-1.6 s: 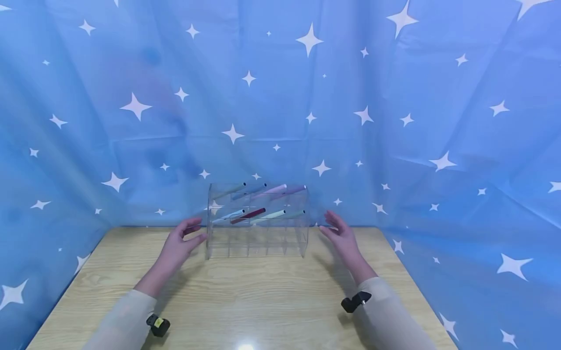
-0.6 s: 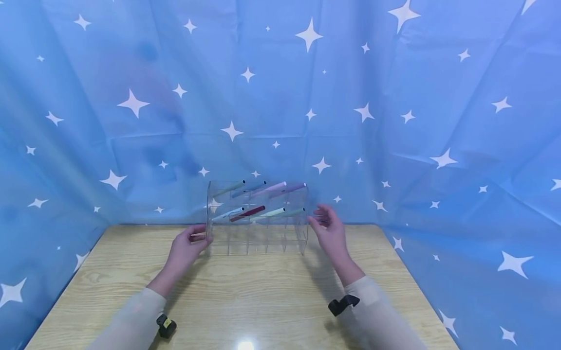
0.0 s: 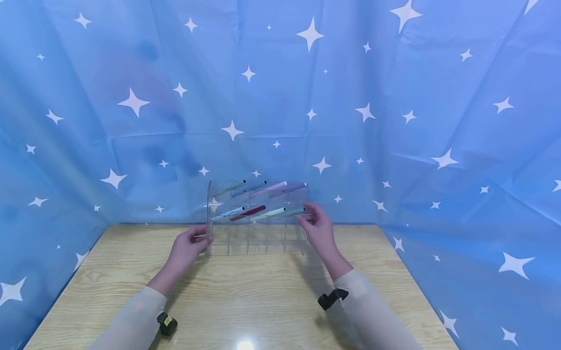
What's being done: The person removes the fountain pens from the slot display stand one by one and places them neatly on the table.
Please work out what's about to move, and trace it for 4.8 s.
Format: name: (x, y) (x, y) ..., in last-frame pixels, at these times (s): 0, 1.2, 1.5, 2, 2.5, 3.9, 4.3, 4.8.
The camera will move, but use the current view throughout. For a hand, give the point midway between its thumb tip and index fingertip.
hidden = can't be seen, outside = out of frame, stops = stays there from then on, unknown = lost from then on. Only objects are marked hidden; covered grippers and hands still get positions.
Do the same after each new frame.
gray-teal fountain pen: (288, 214) (287, 213) (294, 209) (307, 207) (304, 214) (244, 263) (227, 276) (217, 283)
right hand: (306, 211) (292, 212) (301, 208) (315, 204) (308, 212) (252, 246) (234, 260) (223, 268)

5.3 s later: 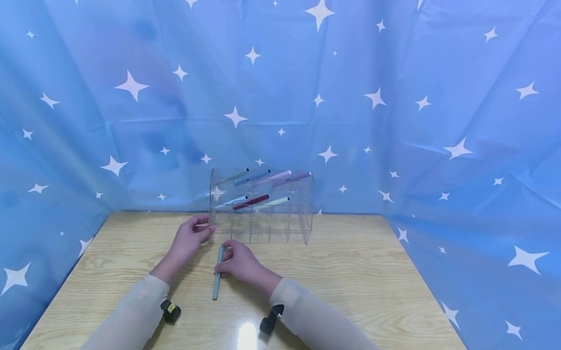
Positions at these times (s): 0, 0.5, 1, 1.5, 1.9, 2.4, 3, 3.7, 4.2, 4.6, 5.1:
pale mint green fountain pen: (272, 203) (272, 203) (272, 203) (272, 203) (272, 203) (272, 203) (270, 203) (273, 201) (282, 201) (287, 202) (282, 210)
right hand: (224, 258) (225, 258) (234, 247) (275, 217) (291, 206) (282, 202) (275, 203) (276, 202) (283, 200) (289, 202) (287, 210)

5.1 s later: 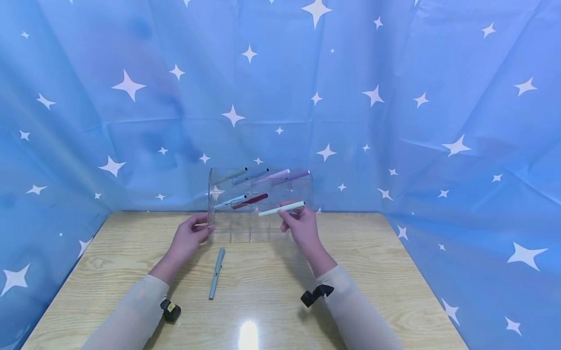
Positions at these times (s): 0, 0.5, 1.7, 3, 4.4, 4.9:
pale mint green fountain pen: (281, 209) (272, 222) (262, 237) (238, 265) (226, 273) (226, 273)
right hand: (286, 209) (277, 218) (272, 223) (244, 251) (233, 259) (234, 259)

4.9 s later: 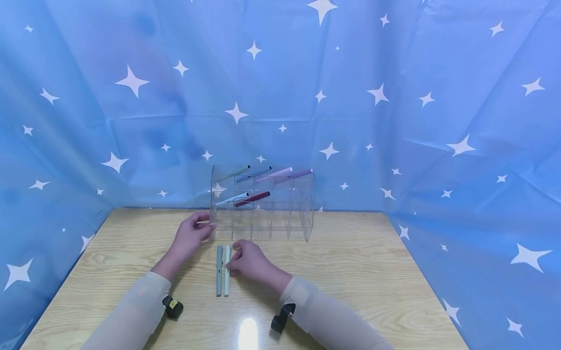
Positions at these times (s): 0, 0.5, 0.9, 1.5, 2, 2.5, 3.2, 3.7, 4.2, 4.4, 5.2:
dark red fountain pen: (252, 199) (252, 199) (252, 199) (252, 199) (251, 199) (250, 199) (250, 199) (266, 191) (271, 194) (271, 197) (265, 206)
right hand: (236, 257) (238, 249) (258, 222) (269, 197) (260, 198) (253, 198) (254, 198) (271, 189) (278, 190) (278, 192) (279, 195)

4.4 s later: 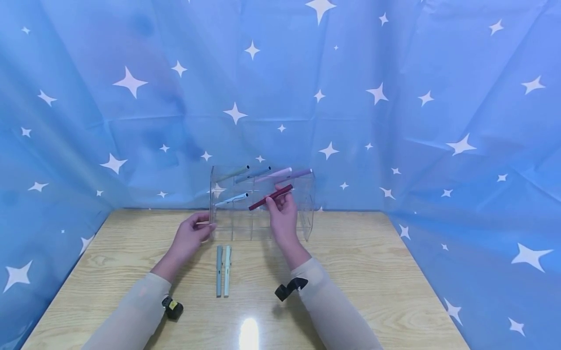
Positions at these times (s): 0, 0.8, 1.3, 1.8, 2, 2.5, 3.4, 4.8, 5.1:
dark red fountain pen: (271, 197) (264, 206) (260, 213) (253, 230) (249, 240) (241, 254) (234, 269) stops
right hand: (277, 192) (278, 195) (273, 202) (262, 217) (257, 226) (248, 240) (241, 254) stops

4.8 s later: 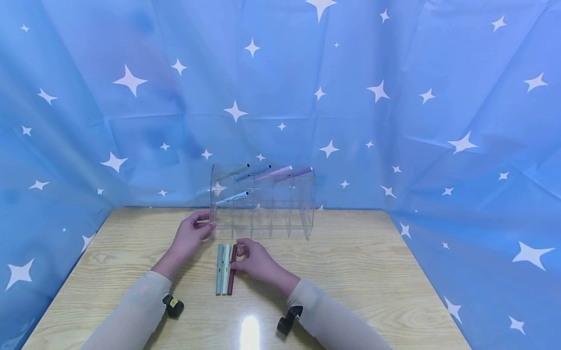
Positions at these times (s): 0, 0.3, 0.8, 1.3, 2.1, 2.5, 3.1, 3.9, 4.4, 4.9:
light blue fountain pen: (232, 197) (232, 197) (232, 197) (232, 197) (231, 198) (231, 197) (234, 196) (248, 194) (247, 205) (249, 214)
right hand: (240, 254) (242, 253) (245, 238) (250, 200) (236, 198) (232, 199) (235, 196) (254, 190) (254, 196) (254, 204)

